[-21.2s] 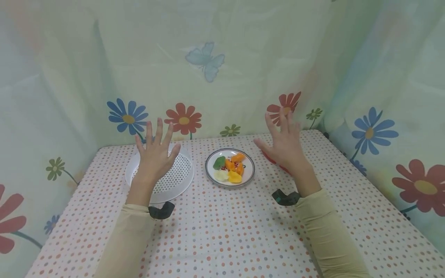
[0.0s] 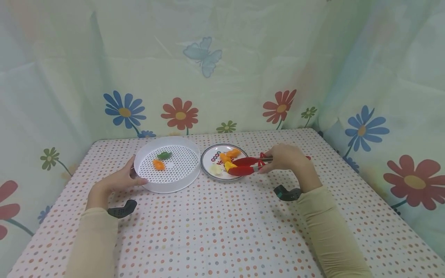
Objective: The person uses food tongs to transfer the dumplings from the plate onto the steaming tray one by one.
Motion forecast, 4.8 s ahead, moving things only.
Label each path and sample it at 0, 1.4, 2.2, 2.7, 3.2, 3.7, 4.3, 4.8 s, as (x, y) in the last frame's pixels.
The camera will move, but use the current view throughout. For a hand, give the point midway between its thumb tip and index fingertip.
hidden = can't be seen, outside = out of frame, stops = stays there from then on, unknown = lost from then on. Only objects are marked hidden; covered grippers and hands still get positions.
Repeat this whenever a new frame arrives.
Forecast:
red food tongs: (264, 163) (226, 157) (196, 156) (196, 157) (212, 154) (255, 154) (251, 164) (253, 164)
yellow dumpling: (230, 166) (191, 156) (168, 159) (169, 160) stops
right hand: (273, 165) (234, 158) (206, 161) (206, 161) (221, 156) (263, 156) (259, 167) (260, 168)

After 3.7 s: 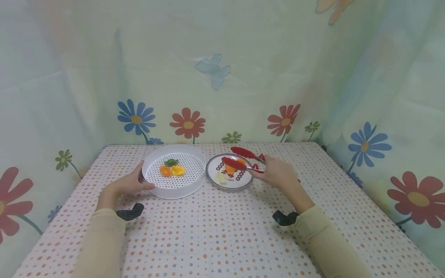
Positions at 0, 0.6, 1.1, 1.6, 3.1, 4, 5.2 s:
red food tongs: (259, 164) (255, 173) (257, 173) (256, 176) (251, 167) (195, 171) (241, 166)
white dumpling: (221, 178) (221, 178) (221, 178) (221, 175) (212, 165) (161, 179) (160, 181)
right hand: (267, 166) (262, 176) (264, 177) (264, 179) (259, 170) (205, 176) (248, 170)

